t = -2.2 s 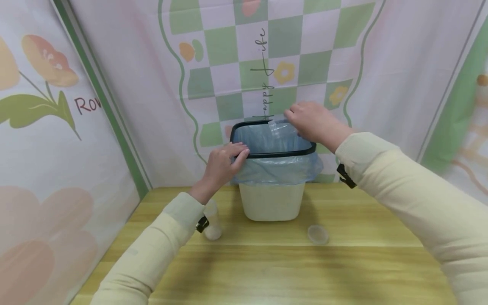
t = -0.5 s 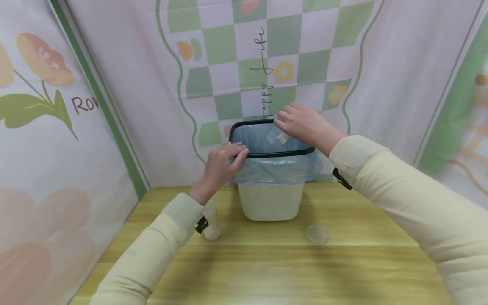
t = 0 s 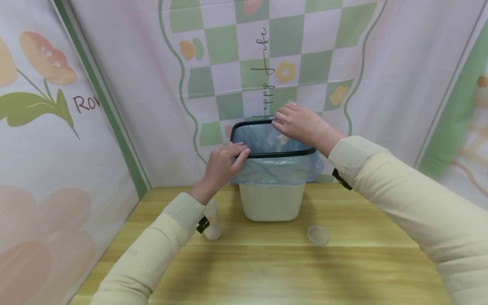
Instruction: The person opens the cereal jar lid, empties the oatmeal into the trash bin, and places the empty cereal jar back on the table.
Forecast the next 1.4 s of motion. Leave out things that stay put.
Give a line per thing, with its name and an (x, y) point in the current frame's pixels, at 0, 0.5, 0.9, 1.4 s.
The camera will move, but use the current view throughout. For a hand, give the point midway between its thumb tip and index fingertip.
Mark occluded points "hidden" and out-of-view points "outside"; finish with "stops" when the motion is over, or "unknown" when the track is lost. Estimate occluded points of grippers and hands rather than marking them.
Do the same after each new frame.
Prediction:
clear plastic jar: (286, 126) (285, 123) (283, 121) (279, 117)
right hand: (292, 122) (287, 123) (285, 124) (282, 125)

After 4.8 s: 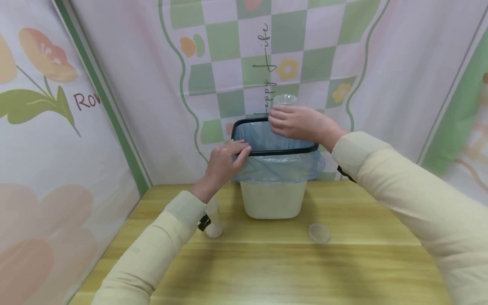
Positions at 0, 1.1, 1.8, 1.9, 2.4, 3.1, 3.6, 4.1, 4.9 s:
clear plastic jar: (284, 116) (286, 116) (295, 116) (297, 116) (305, 115) (318, 116) (329, 122) (336, 129) (339, 155)
right hand: (288, 121) (289, 119) (306, 107) (309, 108) (324, 112) (335, 119) (341, 126) (347, 138) (347, 157)

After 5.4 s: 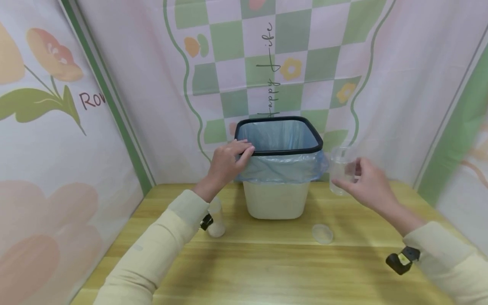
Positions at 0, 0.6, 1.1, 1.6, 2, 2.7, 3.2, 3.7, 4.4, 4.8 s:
clear plastic jar: (342, 171) (340, 186) (337, 195) (337, 200) (337, 202) (338, 205) stops
right hand: (351, 174) (347, 188) (344, 196) (346, 200) (345, 203) (345, 206) (345, 206) (351, 200) (360, 195) (361, 192)

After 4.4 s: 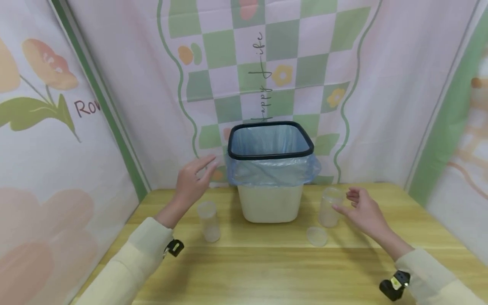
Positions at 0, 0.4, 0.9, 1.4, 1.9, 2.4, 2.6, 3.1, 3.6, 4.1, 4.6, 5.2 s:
clear lidded jar of oatmeal: (210, 222) (210, 222) (210, 222) (210, 222) (209, 222) (211, 223) (214, 224) (227, 232) (238, 241) (249, 250) (256, 253) (259, 255)
left hand: (226, 161) (213, 181) (210, 200) (217, 215) (220, 219) (221, 220) (225, 223) (238, 230) (249, 241) (260, 250) (266, 255) (270, 256)
right hand: (351, 196) (352, 194) (338, 202) (317, 217) (303, 228) (292, 242) (287, 247) (280, 252) (279, 249) (279, 242) (277, 242) (274, 241)

